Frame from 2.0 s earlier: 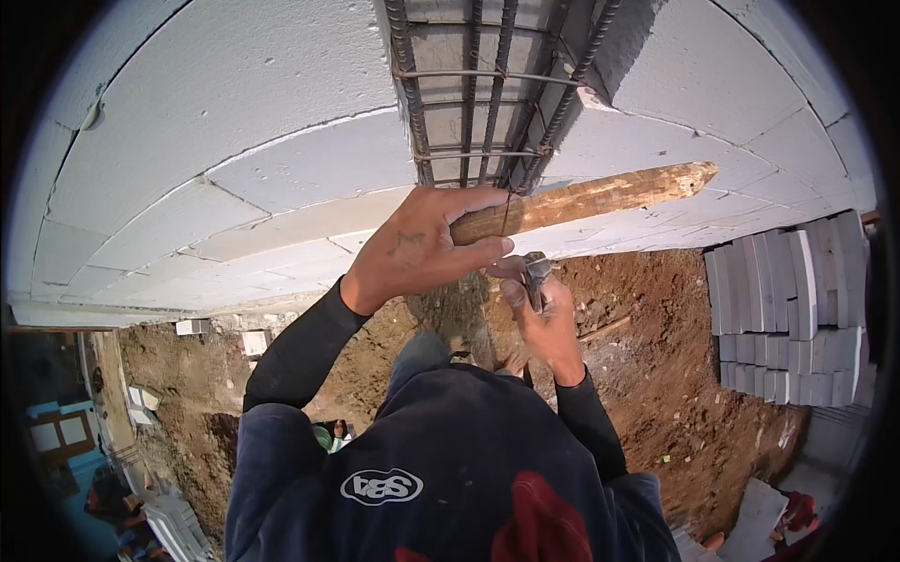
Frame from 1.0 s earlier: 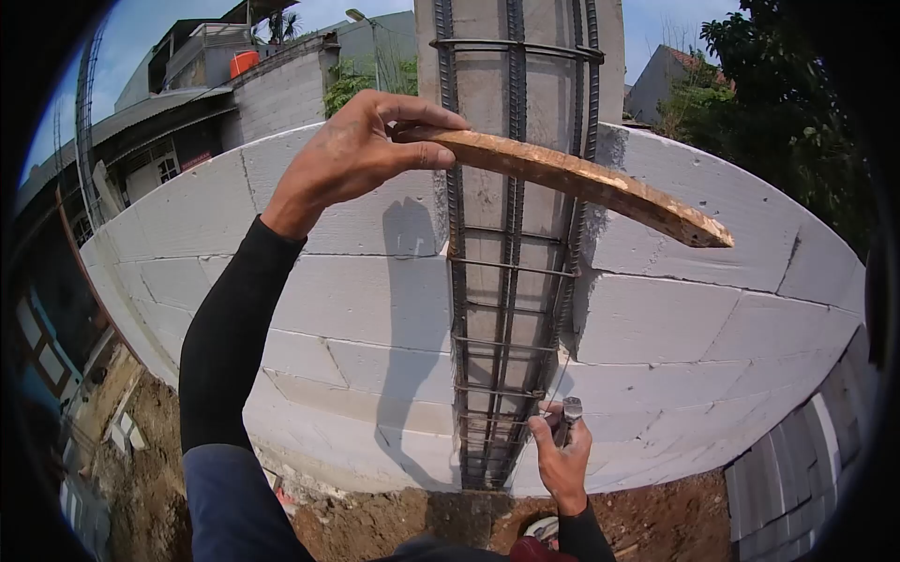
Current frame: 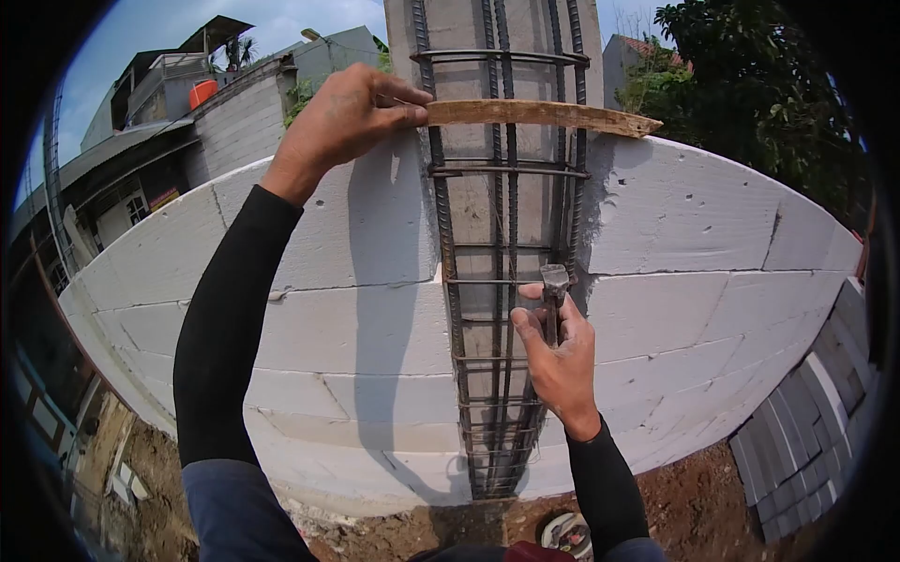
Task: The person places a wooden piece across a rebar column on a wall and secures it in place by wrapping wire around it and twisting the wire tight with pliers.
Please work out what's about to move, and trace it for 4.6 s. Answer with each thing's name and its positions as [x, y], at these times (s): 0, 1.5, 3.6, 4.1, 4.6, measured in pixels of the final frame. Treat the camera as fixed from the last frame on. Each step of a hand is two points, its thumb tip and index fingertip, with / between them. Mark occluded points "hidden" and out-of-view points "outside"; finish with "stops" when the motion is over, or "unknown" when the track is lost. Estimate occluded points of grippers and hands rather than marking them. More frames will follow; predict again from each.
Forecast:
metal pliers: [553, 302] [485, 151] hidden hidden [488, 260]
thin tie wire: hidden [449, 148] hidden hidden [443, 437]
left hand: [426, 117]/[423, 98] [424, 117]/[407, 106] unknown
right hand: [521, 312]/[526, 295] [472, 181]/[480, 175] unknown

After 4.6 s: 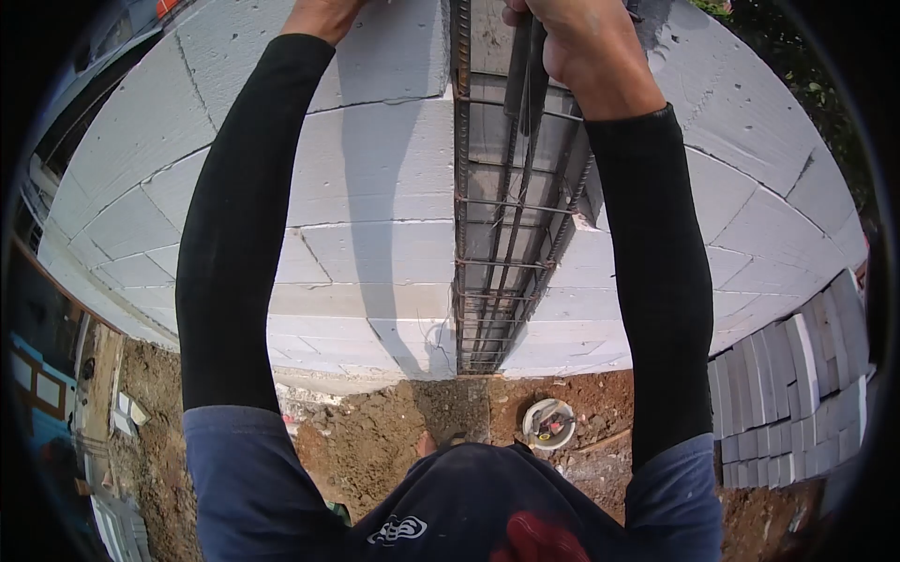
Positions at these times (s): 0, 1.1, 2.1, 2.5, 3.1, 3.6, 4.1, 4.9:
metal pliers: [526, 63] outside [568, 385] [575, 440] [641, 280] outside outside hidden
thin tie wire: [450, 288] [445, 215] [427, 115] [387, 120] [354, 152] [386, 134] [427, 121] [407, 119]
right hand: outside outside [562, 363]/[559, 367] [581, 417]/[575, 417] [638, 312]/[640, 295] outside outside outside

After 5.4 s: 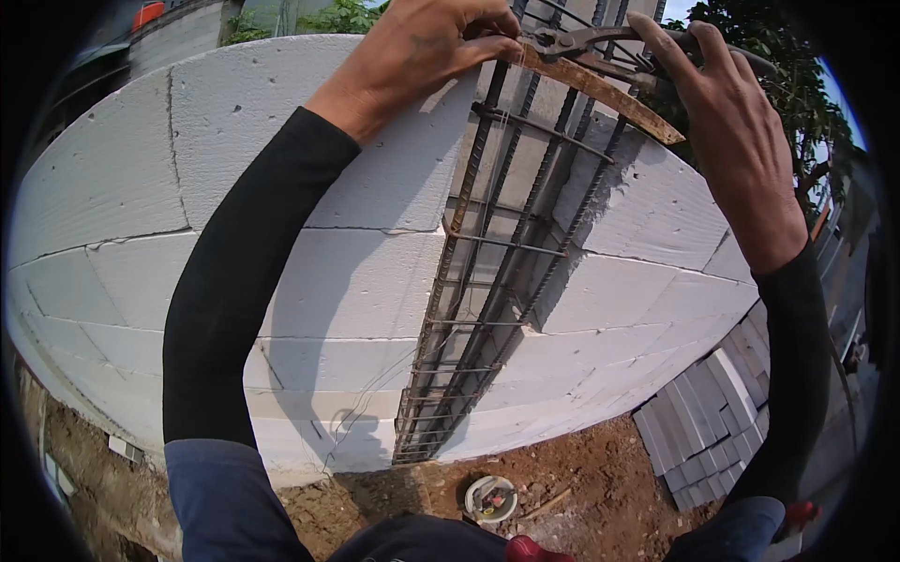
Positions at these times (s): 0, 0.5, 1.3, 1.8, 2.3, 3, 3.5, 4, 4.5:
wooden strip: [591, 84] [598, 87] [586, 77] [587, 78] [586, 80] [582, 78] [589, 83] [601, 94] [571, 87]
metal pliers: [633, 53] [621, 97] [624, 40] [611, 25] [605, 22] [612, 52] [607, 60] [609, 88] [609, 108]
thin tie wire: [447, 288] [503, 256] [493, 240] [495, 240] [459, 250] [482, 255] [470, 262] [424, 247] [440, 276]
left hand: [518, 42]/[517, 30] [518, 39]/[513, 26] [510, 40]/[511, 5] [509, 40]/[507, 1] [504, 41]/outside [519, 53]/[532, 20] [516, 60]/[521, 42] [548, 72]/[552, 42] [495, 77]/[499, 41]
right hand: [704, 79]/[637, 17] [683, 133]/[666, 94] [711, 73]/[694, 24] [697, 41]/outside [685, 30]/[687, 20] [709, 106]/[713, 107] [687, 100]/[687, 90] [704, 127]/[704, 107] [660, 140]/[650, 96]

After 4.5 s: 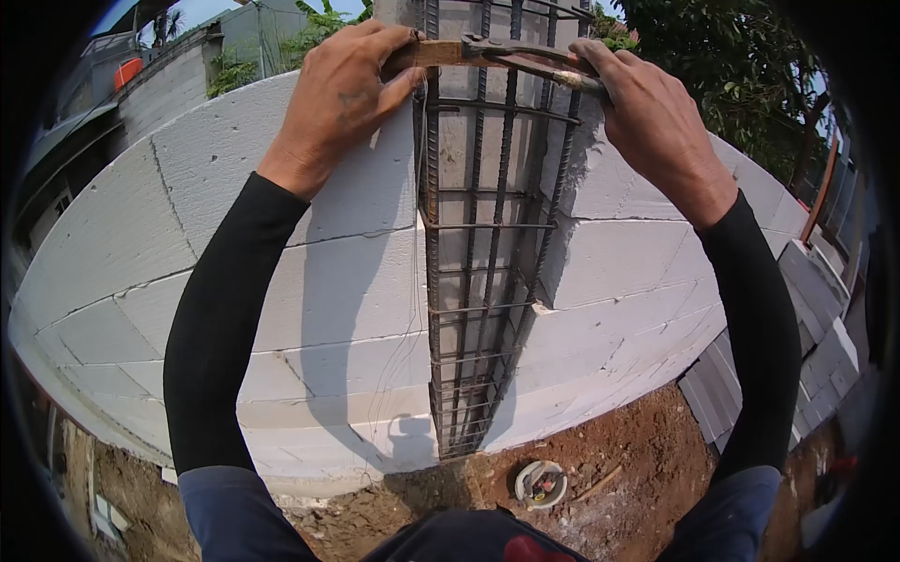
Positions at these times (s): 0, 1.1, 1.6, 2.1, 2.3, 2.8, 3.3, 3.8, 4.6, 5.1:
wooden strip: [499, 58] [419, 58] [497, 57] [492, 56] [470, 56] [459, 60] [445, 64] [486, 60] [493, 57] [486, 61]
metal pliers: [548, 67] [457, 24] outside outside outside outside [467, 27] [492, 71] [501, 61] [514, 62]
thin tie wire: [413, 267] [418, 270] [436, 258] [433, 254] [427, 252] [447, 253] [457, 251] [520, 268] [524, 282] [577, 315]
left hand: [421, 72]/[417, 37] [429, 76]/[414, 50] [439, 72]/[412, 37] [432, 63]/[409, 46] [418, 54]/[413, 42] [409, 49]/[401, 42] [402, 55]/[380, 50] [427, 71]/[401, 59] [401, 72]/[398, 47] [422, 76]/[404, 62]
right hand: [612, 86]/[587, 43] [424, 55]/[463, 94] outside outside outside outside [529, 2]/outside [480, 141]/[526, 82] [562, 89]/[547, 23] [569, 83]/[580, 61]

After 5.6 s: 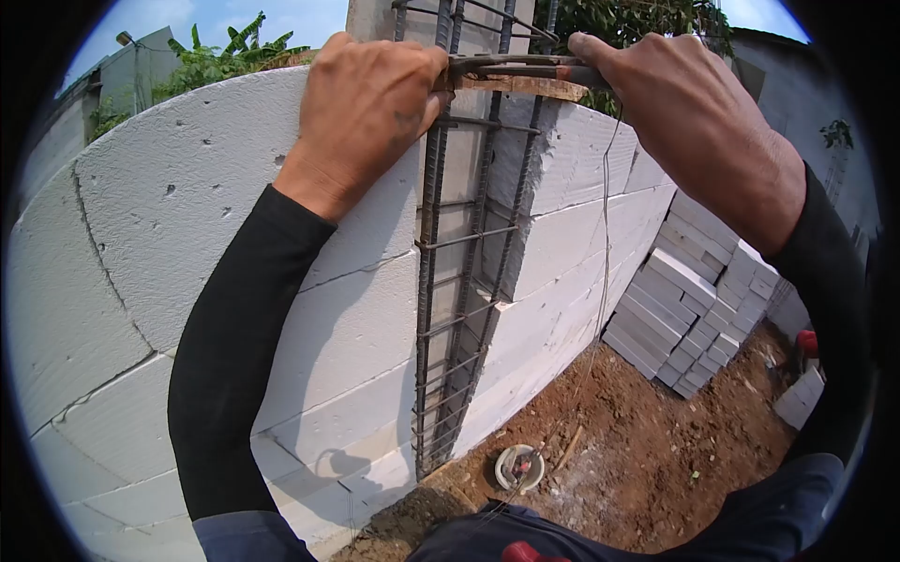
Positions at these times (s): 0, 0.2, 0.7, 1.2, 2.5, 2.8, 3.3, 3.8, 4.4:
metal pliers: [551, 67] [549, 69] [543, 92] [578, 100] [622, 121] [557, 91] [563, 97] [561, 71] [613, 96]
thin tie wire: [606, 267] [607, 268] [556, 259] [605, 245] [548, 291] [564, 280] [576, 269] [558, 252] [402, 235]
right hand: [639, 71]/[586, 33] [638, 76]/[579, 37] [589, 126]/[563, 83] [598, 116]/[600, 84] [698, 158]/[697, 130] [643, 105]/[670, 91] [599, 143]/[636, 142] [634, 97]/[656, 63] [658, 139]/[682, 154]

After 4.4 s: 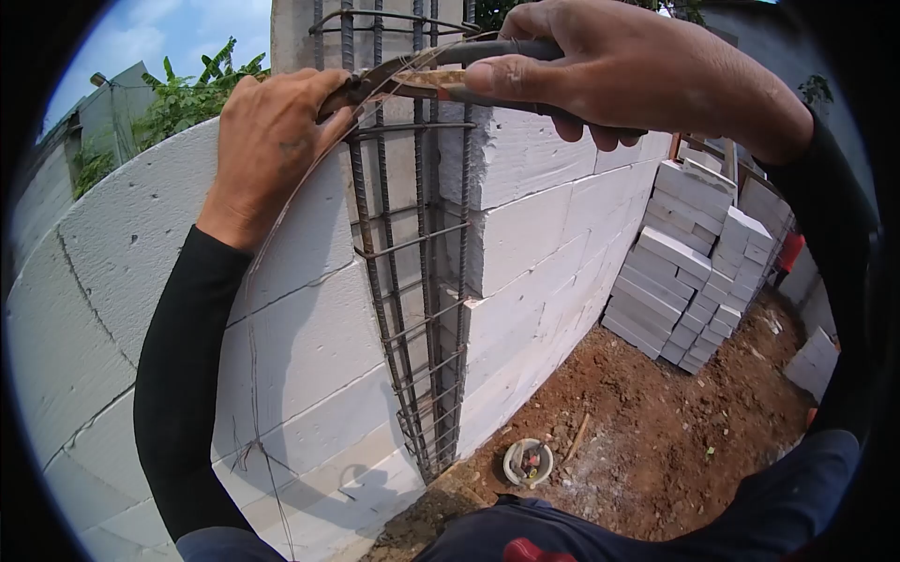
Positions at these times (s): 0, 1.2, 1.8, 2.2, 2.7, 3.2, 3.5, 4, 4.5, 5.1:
wooden strip: [419, 80] [412, 85] [408, 87] [406, 88] [412, 84] [423, 81] [467, 94] [467, 94] [467, 94] hidden
metal pliers: [450, 73] [446, 62] [437, 93] [449, 83] [385, 91] [597, 184] [560, 356] [551, 365] [586, 366] [517, 460]
thin tie wire: [260, 260] [505, 56] [448, 92] [462, 77] [527, 135] [568, 180] [550, 351] [493, 300] [552, 321] [441, 462]
left hand: [347, 109]/[340, 78] [327, 114]/[317, 80] [329, 120]/[314, 87] [327, 120]/[311, 81] [322, 118]/[315, 85] [339, 120]/[324, 69] [528, 322]/[474, 272] [505, 332]/[492, 320] [560, 340]/[562, 338] [484, 461]/[486, 458]
right hand: [492, 103]/[570, 111] [535, 37]/[533, 17] [484, 87]/[580, 119] [544, 99]/[535, 40] [513, 63]/[543, 76] [636, 215]/[643, 204] [587, 372]/[578, 376] [572, 385]/[567, 388] [589, 390]/[588, 396] [544, 460]/[536, 446]

